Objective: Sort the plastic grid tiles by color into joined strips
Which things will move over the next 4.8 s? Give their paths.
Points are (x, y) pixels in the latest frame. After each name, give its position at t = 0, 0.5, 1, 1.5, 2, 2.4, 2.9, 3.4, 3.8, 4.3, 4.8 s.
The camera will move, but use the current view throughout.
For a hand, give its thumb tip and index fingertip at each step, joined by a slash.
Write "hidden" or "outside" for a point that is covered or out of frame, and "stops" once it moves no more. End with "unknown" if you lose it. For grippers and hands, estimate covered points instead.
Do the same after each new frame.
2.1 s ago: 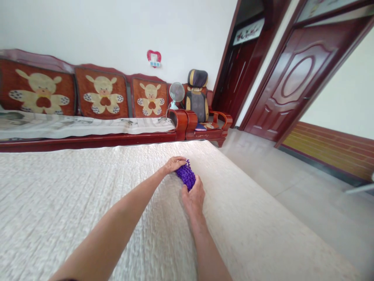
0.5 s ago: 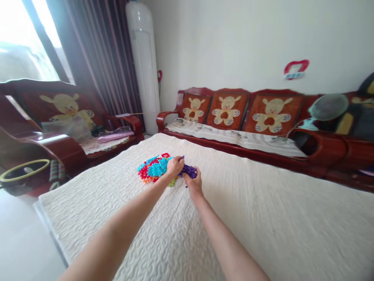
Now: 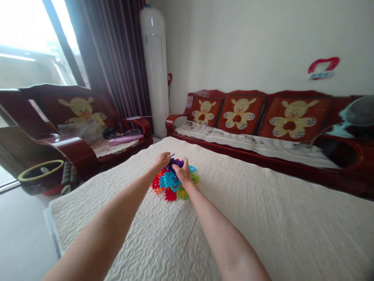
stack of purple tiles: (175, 165) (181, 181) hidden hidden hidden hidden hidden hidden hidden hidden hidden
pile of colorful plastic tiles: (172, 182) (172, 182) (172, 179) (170, 178) (170, 179) (169, 179) (168, 179) (165, 179) (166, 184) (166, 183) (172, 193)
left hand: (170, 156)/(172, 155) (181, 164)/(183, 161) (202, 183)/(200, 183) (189, 192)/(188, 191) (179, 196)/(180, 194) (178, 191)/(184, 189) (193, 168)/(195, 162) (190, 173)/(189, 169) (164, 160)/(164, 161) (153, 168)/(157, 170) (164, 174)/(169, 176)
right hand: (174, 164)/(182, 156) (221, 195)/(223, 184) (269, 241)/(265, 231) (271, 242)/(266, 233) (271, 243)/(266, 234) (271, 243)/(266, 234) (271, 243)/(267, 234) (271, 243)/(267, 235) (271, 243)/(266, 235) (271, 243)/(266, 235) (275, 247)/(268, 238)

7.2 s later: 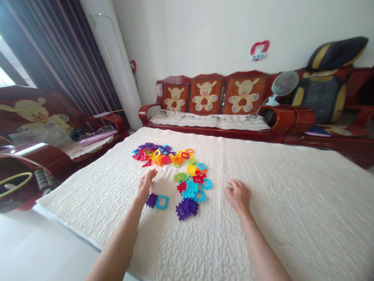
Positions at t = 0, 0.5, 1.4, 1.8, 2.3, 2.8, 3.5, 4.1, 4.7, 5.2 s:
pile of colorful plastic tiles: (177, 172) (177, 174) (181, 164) (181, 162) (182, 161) (185, 164) (184, 164) (181, 165) (191, 174) (195, 172)
left hand: (151, 170)/(156, 169) (171, 184)/(171, 179) (200, 197)/(195, 173) (207, 184)/(201, 165) (191, 164)/(190, 159) (153, 141)/(150, 140) (157, 145)/(154, 144) (173, 152)/(174, 155) (196, 160)/(197, 164) (151, 147)/(152, 147)
right hand: (230, 186)/(227, 182) (230, 186)/(227, 183) (230, 186)/(227, 183) (230, 186)/(227, 183) (229, 187)/(228, 184) (229, 187)/(228, 184) (164, 166)/(166, 151) (176, 169)/(173, 160) (203, 175)/(200, 165) (169, 182)/(168, 171)

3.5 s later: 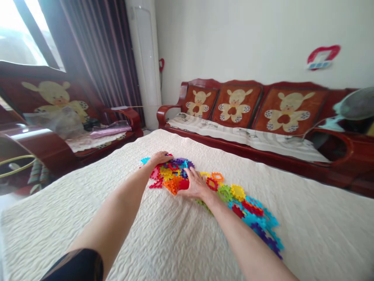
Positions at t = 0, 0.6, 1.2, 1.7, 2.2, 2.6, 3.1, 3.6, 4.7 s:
pile of colorful plastic tiles: (205, 191) (202, 194) (217, 213) (224, 214) (229, 214) (230, 214) (222, 214) (222, 215) (238, 220)
left hand: (173, 157)/(169, 155) (196, 175)/(195, 178) (237, 205)/(235, 210) (166, 161)/(167, 161) (161, 161)/(158, 158) (169, 171)/(169, 166) (188, 182)/(183, 184) (236, 196)/(230, 200) (164, 210)/(167, 190)
right hand: (179, 194)/(185, 170) (197, 205)/(195, 189) (252, 243)/(246, 219) (188, 240)/(188, 214) (156, 214)/(171, 185) (164, 202)/(170, 190) (182, 214)/(185, 197) (229, 220)/(229, 203) (167, 234)/(176, 198)

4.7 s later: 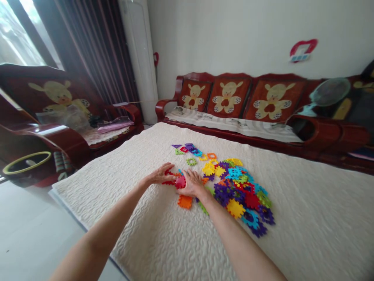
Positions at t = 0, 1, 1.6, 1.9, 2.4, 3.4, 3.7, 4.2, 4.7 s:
pile of colorful plastic tiles: (228, 187) (222, 190) (226, 195) (226, 195) (226, 195) (223, 198) (221, 193) (217, 189) (221, 189)
left hand: (174, 178)/(173, 167) (217, 182)/(214, 167) (187, 146)/(185, 142) (186, 148)/(183, 146) (186, 152)/(189, 146) (206, 165)/(208, 162) (221, 167)/(223, 164) (198, 213)/(199, 185) (217, 224)/(216, 195)
right hand: (177, 192)/(181, 171) (219, 174)/(221, 163) (204, 164)/(202, 153) (188, 156)/(188, 143) (190, 155)/(187, 147) (231, 179)/(223, 165) (245, 188)/(240, 171) (247, 228)/(254, 197) (239, 234)/(245, 203)

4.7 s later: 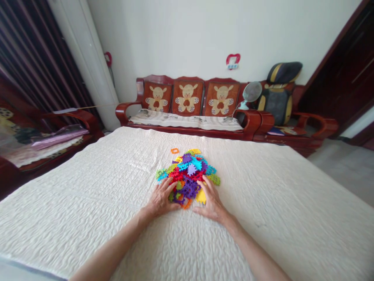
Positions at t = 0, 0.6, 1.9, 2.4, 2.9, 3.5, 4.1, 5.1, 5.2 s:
pile of colorful plastic tiles: (188, 178) (188, 170) (188, 172) (187, 173) (187, 172) (189, 169) stops
left hand: (179, 206)/(177, 182) (180, 179)/(178, 170) (177, 158)/(176, 156) (171, 166)/(171, 164) (177, 166)/(179, 162) (176, 166)/(178, 163) (167, 156)/(170, 161) (172, 156)/(174, 155) (170, 154)/(171, 153)
right hand: (196, 207)/(198, 181) (198, 180)/(203, 166) (196, 163)/(201, 158) (198, 193)/(204, 173) (193, 187)/(200, 170) (193, 186)/(199, 169) (198, 185)/(201, 172) (201, 181)/(200, 175) (204, 180)/(202, 175)

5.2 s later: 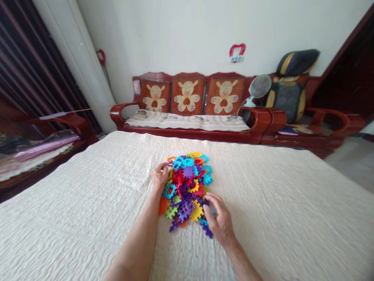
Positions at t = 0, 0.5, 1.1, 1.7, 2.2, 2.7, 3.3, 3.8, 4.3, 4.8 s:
pile of colorful plastic tiles: (186, 189) (188, 188) (195, 191) stops
purple triangular tile: hidden hidden (189, 150) (230, 164) (230, 162) (230, 162) (230, 162) (230, 162) (233, 170) (235, 176)
purple square tile: hidden hidden hidden hidden hidden hidden (183, 158) (180, 152) (211, 162) (218, 163)
left hand: (165, 166)/(167, 164) (168, 164)/(169, 162) (177, 151)/(179, 148) (201, 159)/(205, 157) (194, 164)/(194, 167) (181, 156)/(183, 155) (183, 160)/(185, 157) (181, 151)/(180, 145) (208, 162)/(210, 155) (209, 161)/(212, 156)
right hand: (206, 206)/(204, 197) (210, 179)/(211, 172) (224, 169)/(221, 168) (221, 170)/(218, 166) (207, 175)/(206, 169) (209, 173)/(209, 169) (218, 171)/(215, 170) (222, 170)/(219, 169) (232, 173)/(231, 167) (216, 174)/(212, 167)

